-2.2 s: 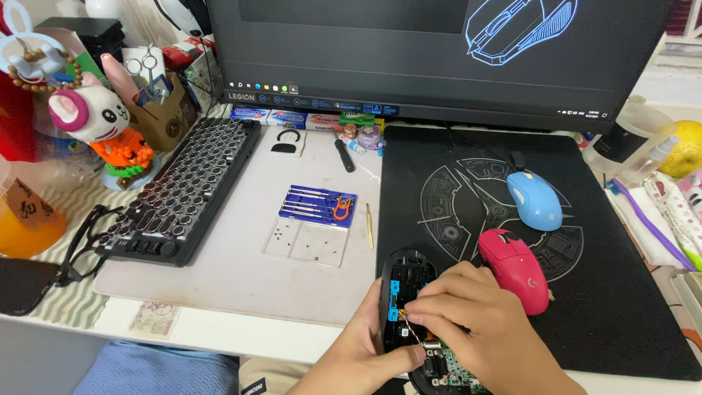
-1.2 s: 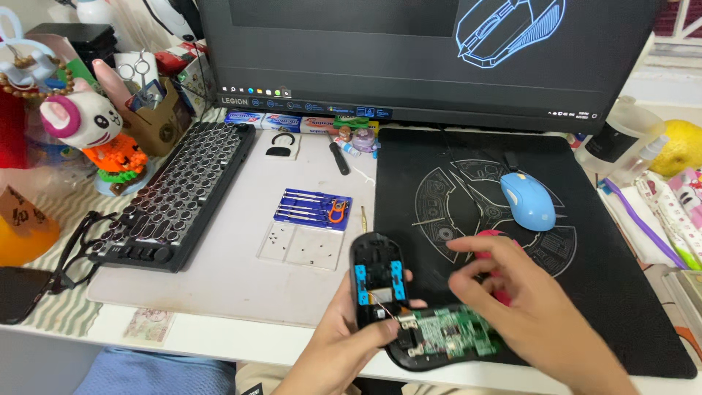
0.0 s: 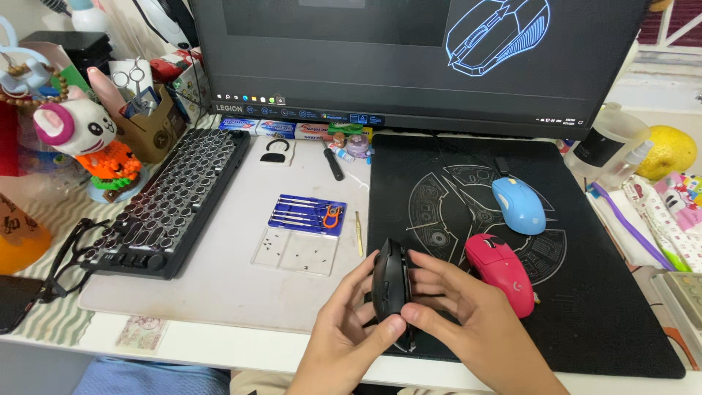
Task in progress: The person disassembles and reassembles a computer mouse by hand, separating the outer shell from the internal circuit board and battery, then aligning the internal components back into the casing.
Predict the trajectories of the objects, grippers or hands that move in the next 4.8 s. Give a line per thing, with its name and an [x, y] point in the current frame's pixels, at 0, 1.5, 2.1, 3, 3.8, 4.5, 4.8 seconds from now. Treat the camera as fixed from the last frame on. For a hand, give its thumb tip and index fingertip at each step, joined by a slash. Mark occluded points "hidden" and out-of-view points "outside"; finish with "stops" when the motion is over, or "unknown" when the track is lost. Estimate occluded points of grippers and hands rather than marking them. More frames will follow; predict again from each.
black mouse top shell: [386, 285] [377, 301] [379, 311] [384, 292] [388, 302] [384, 298] [394, 292]
black mouse base with green circuit board: [406, 292] [402, 299] [407, 316] [386, 307] [383, 322] [376, 328] [388, 312]
small silver and yellow battery: hidden hidden hidden hidden hidden [370, 321] [384, 312]
left hand: [400, 321]/[378, 254] [396, 317]/[375, 260] [382, 333]/[382, 288] [386, 318]/[384, 261] [378, 326]/[385, 268] [393, 347]/[378, 266] [394, 333]/[383, 263]
right hand: [407, 314]/[406, 255] [372, 341]/[397, 286] [382, 357]/[422, 292] [416, 301]/[408, 270] [417, 321]/[423, 274] [416, 327]/[421, 267] [427, 304]/[434, 256]

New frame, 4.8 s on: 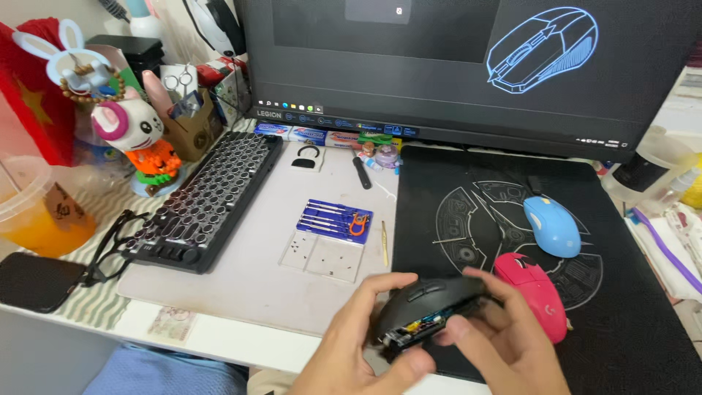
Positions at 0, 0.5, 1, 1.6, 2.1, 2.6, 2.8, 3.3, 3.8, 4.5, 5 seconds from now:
black mouse top shell: [423, 307] [427, 315] [394, 297] [387, 293] [394, 298] [393, 304] [406, 312] [408, 309] [416, 318] [374, 276] [397, 295]
black mouse base with green circuit board: [431, 328] [464, 328] [472, 314] [448, 304] [463, 309] [463, 309] [463, 309] [452, 360] [458, 376] [425, 348] [443, 365]
small silver and yellow battery: [412, 327] [445, 345] [409, 322] [405, 315] [414, 322] [416, 321] [418, 319] [415, 327] [412, 334] [378, 294] [393, 309]
left hand: [429, 350]/[416, 278] [445, 353]/[409, 299] [402, 322]/[374, 278] [410, 337]/[365, 270] [413, 337]/[376, 277] [414, 339]/[374, 274] [419, 353]/[392, 280] [415, 337]/[393, 280] [415, 338]/[403, 287] [374, 299]/[362, 257] [395, 314]/[383, 258]
right hand: [455, 323]/[463, 274] [467, 328]/[460, 281] [490, 297]/[468, 260] [439, 320]/[432, 291] [423, 331]/[422, 326] [428, 329]/[427, 333] [419, 335]/[426, 341] [419, 339]/[415, 311] [418, 336]/[423, 314] outside/[408, 303] outside/[399, 308]

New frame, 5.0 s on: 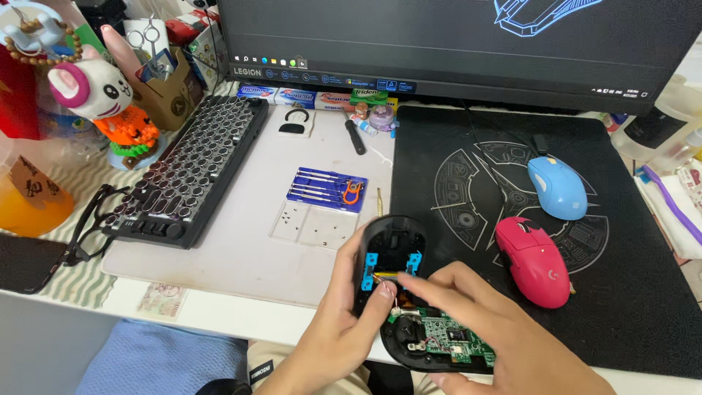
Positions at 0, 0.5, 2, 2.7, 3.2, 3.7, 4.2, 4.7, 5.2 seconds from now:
black mouse top shell: [391, 263] [398, 262] [404, 277] [412, 287] [390, 263] [371, 253] [398, 263] [378, 246] [396, 262]
black mouse base with green circuit board: [441, 340] [449, 338] [442, 362] [450, 362] [461, 324] [444, 277] [458, 323] [440, 325] [438, 333]
small silver and yellow battery: [387, 278] [392, 278] [396, 291] [402, 300] [391, 280] [375, 271] [393, 281] [381, 265] [398, 278]
left hand: [389, 284]/[376, 224] [391, 275]/[386, 223] [362, 302]/[387, 224] [367, 316]/[401, 236] [364, 323]/[369, 214] [359, 323]/[348, 206] [373, 314]/[376, 208] [367, 300]/[347, 207] [445, 353]/[371, 217]
right hand: [423, 377]/[394, 277] [431, 373]/[400, 274] [474, 371]/[463, 359] [484, 366]/[469, 361] [488, 317]/[485, 308] [483, 275]/[467, 259] [488, 308]/[492, 312] [479, 345]/[486, 322] [468, 303]/[455, 285]

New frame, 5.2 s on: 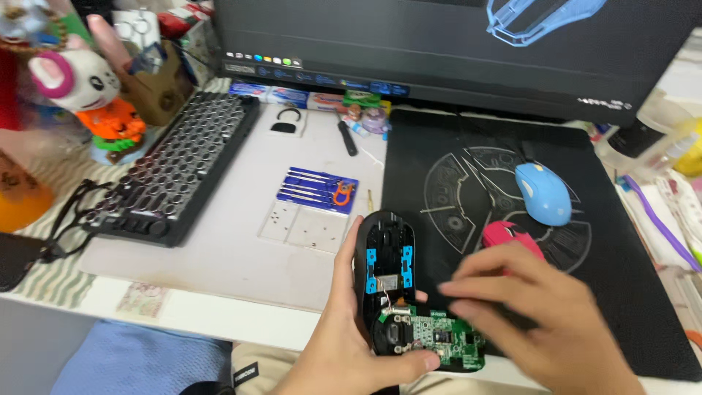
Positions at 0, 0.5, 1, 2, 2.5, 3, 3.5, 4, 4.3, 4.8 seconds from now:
black mouse top shell: [386, 266] [408, 289] [389, 280] [382, 279] [381, 281] [385, 286] [360, 258] [352, 254] [376, 272] [391, 279]
black mouse base with green circuit board: [430, 340] [436, 343] [429, 345] [428, 326] [431, 325] [425, 332] [419, 301] [431, 290] [436, 290] [424, 284]
small silver and yellow battery: [387, 282] [396, 296] [404, 308] [403, 301] [387, 300] [387, 300] [365, 272] [359, 268] [380, 280] hidden
left hand: [434, 358]/[361, 220] [443, 362]/[386, 238] [437, 357]/[374, 232] [437, 343]/[361, 231] [435, 341]/[360, 237] [441, 355]/[363, 241] [425, 323]/[352, 224] [412, 318]/[336, 218] [437, 348]/[357, 222] [425, 330]/[373, 229]
right hand: [456, 308]/[444, 290] [408, 316]/[412, 327] [415, 319]/[412, 325] [411, 302]/[407, 275] [399, 302]/[398, 290] [399, 296]/[414, 266] [450, 306]/[453, 232] [453, 323]/[433, 249] [446, 304]/[430, 242] [418, 300]/[431, 241]

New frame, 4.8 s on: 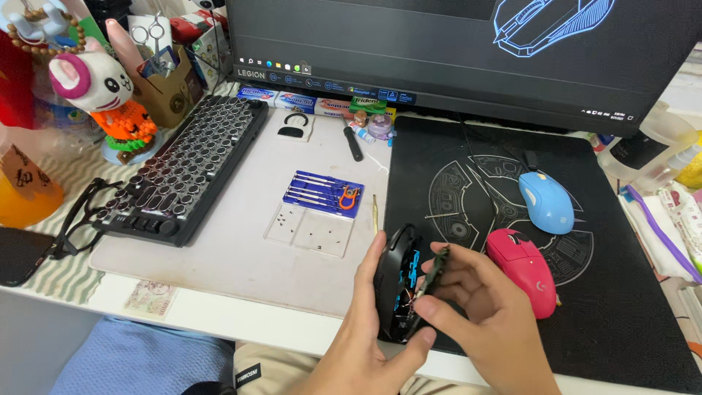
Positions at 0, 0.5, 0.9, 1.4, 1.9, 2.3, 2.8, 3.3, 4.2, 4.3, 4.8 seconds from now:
black mouse top shell: [396, 281] [403, 285] [413, 276] [393, 275] [383, 267] [389, 264] [376, 237] [374, 246] [391, 261] [387, 260] [373, 255]
black mouse base with green circuit board: [428, 287] [423, 282] [427, 279] [397, 276] [391, 271] [395, 267] [381, 243] [379, 254] [398, 265] [393, 263] [376, 255]
left hand: [428, 331]/[379, 232] [421, 323]/[396, 237] [412, 309]/[400, 246] [388, 271]/[395, 235] [384, 272]/[371, 224] [381, 264]/[369, 225] [371, 245]/[351, 215] [375, 258]/[358, 233] [394, 265]/[366, 231] [386, 261]/[359, 231] [361, 250]/[371, 222]
right hand: [422, 303]/[435, 245] [402, 298]/[428, 247] [397, 308]/[426, 248] [438, 274]/[438, 251] [408, 306]/[411, 262] [401, 309]/[401, 285] unknown

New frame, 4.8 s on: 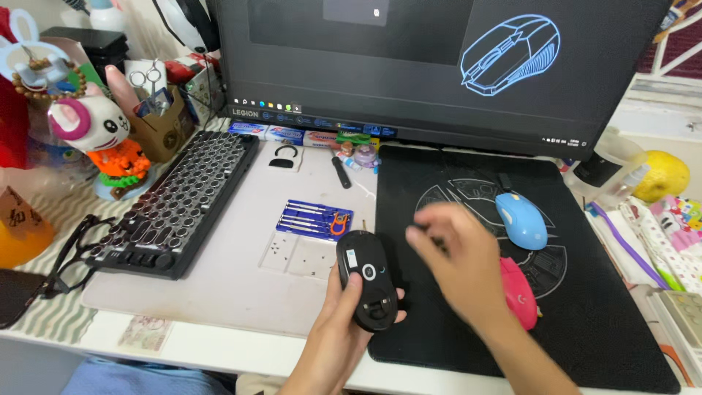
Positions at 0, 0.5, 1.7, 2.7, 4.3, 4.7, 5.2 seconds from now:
black mouse top shell: [365, 280] [360, 275] [372, 281] [423, 293] [410, 272] [424, 292] [441, 298]
left hand: [354, 275]/[361, 248] [351, 269]/[356, 237] [349, 263]/[388, 247] [403, 298]/[407, 284] [382, 286]/[395, 280] [373, 299]/[375, 284] [199, 349]/[202, 358]
right hand: [407, 238]/[411, 227] [385, 274]/[384, 266] [406, 213]/[403, 207] [417, 310]/[429, 266] [416, 282]/[404, 266] [413, 306]/[410, 280] [393, 215]/[392, 208]

